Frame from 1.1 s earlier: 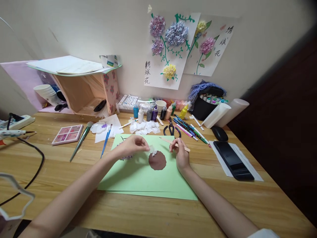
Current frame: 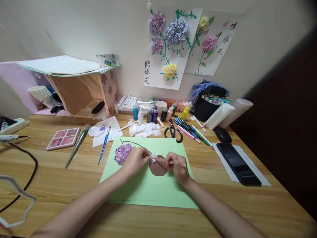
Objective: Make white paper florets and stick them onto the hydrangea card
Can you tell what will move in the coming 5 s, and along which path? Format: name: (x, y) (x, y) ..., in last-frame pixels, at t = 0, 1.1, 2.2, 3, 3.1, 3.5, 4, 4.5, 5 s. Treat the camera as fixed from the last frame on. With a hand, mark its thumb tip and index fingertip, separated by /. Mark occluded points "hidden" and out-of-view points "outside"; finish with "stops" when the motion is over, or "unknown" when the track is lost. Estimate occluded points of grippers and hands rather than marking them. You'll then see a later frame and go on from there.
wooden craft stick: (171, 162) (171, 163) (167, 167) (171, 161) (171, 161) (170, 161) (170, 163) (169, 163) (169, 157)
right hand: (172, 153)/(168, 167) (171, 155)/(167, 169) (164, 159)/(164, 170) (171, 151)/(168, 166) (171, 152)/(168, 167) (170, 153)/(168, 167) (169, 154)/(167, 167) (168, 156)/(166, 169) (172, 146)/(168, 160)

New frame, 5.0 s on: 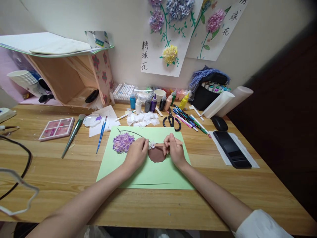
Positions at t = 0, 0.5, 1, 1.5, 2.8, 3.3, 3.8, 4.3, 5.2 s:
left hand: (148, 140)/(147, 149) (147, 140)/(147, 149) (148, 140)/(146, 149) (147, 140)/(146, 149) (148, 145)/(148, 149) (149, 144)/(148, 149) (149, 144)/(148, 149) (147, 141)/(148, 149) (140, 119)/(138, 116)
right hand: (170, 134)/(166, 147) (171, 141)/(167, 156) (168, 140)/(165, 154) (169, 137)/(165, 150) (171, 135)/(166, 148) (170, 136)/(166, 149) (170, 135)/(166, 148) (171, 137)/(166, 150) (177, 135)/(170, 149)

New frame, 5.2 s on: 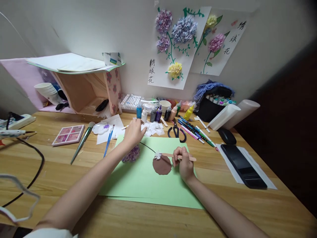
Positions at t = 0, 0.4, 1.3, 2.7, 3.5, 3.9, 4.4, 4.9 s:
wooden craft stick: (178, 157) (178, 158) (177, 163) (174, 168) stops
white paper floret piece: hidden (143, 124) (154, 165) (156, 158) stops
left hand: (146, 129)/(144, 126) (144, 124)/(143, 122) (150, 166)/(152, 159) (152, 158)/(157, 154) (153, 157)/(158, 153) (155, 158)/(158, 153) (152, 157)/(157, 153) (152, 158)/(155, 154)
right hand: (183, 148)/(176, 161) (182, 148)/(175, 162) (180, 154)/(174, 168) (174, 162)/(171, 174) (173, 162)/(170, 174) (173, 162)/(170, 174) (174, 162)/(171, 173) (172, 161)/(170, 173)

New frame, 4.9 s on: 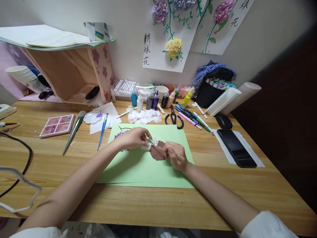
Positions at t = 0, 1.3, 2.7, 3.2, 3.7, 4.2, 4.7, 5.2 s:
wooden craft stick: (170, 152) (170, 152) (171, 150) (170, 148) (172, 147) (169, 150) (170, 147) (175, 147)
left hand: (148, 145)/(151, 141) (154, 141)/(156, 139) (151, 141)/(153, 136) (151, 141)/(153, 138) (151, 140)/(153, 137) (150, 140)/(153, 137) (151, 140)/(153, 137) (140, 120)/(140, 120)
right hand: (169, 147)/(167, 158) (168, 148)/(167, 158) (170, 142)/(167, 155) (170, 138)/(167, 151) (172, 137)/(168, 151) (168, 143)/(166, 156) (169, 139)/(167, 152) (177, 137)/(171, 151)

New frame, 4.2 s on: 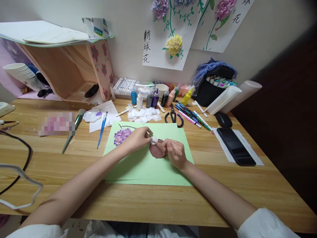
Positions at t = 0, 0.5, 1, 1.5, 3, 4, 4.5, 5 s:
white paper floret piece: hidden hidden hidden hidden (147, 149) (154, 142) stops
left hand: (150, 138)/(153, 136) (150, 138)/(153, 136) (140, 118)/(140, 118) (142, 121)/(140, 121) (147, 147)/(147, 142) (152, 142)/(153, 136) (151, 141)/(153, 137) (152, 141)/(154, 135)
right hand: (168, 141)/(165, 154) (169, 137)/(166, 150) (177, 135)/(170, 149) (176, 136)/(170, 150) (169, 144)/(166, 156) (169, 145)/(166, 156) (169, 138)/(167, 151) (172, 140)/(168, 154)

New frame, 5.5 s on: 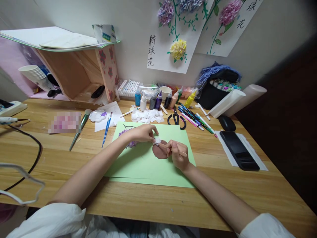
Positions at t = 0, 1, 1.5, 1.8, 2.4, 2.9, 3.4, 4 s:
wooden craft stick: (173, 150) (177, 148) (176, 148) (177, 148) (178, 147) (178, 145) (181, 136) (180, 137)
white paper floret piece: hidden hidden hidden (141, 112) (151, 117) (158, 121) (162, 130) (161, 135)
left hand: (155, 142)/(158, 136) (144, 118)/(144, 118) (142, 120)/(142, 119) (141, 115)/(141, 116) (153, 117)/(150, 117) (160, 124)/(160, 128) (162, 129)/(160, 132) (159, 132)/(159, 135)
right hand: (173, 142)/(170, 155) (179, 139)/(173, 153) (178, 139)/(173, 153) (179, 139)/(173, 153) (181, 140)/(174, 151) (182, 139)/(173, 149) (178, 134)/(172, 135) (168, 137)/(171, 137)

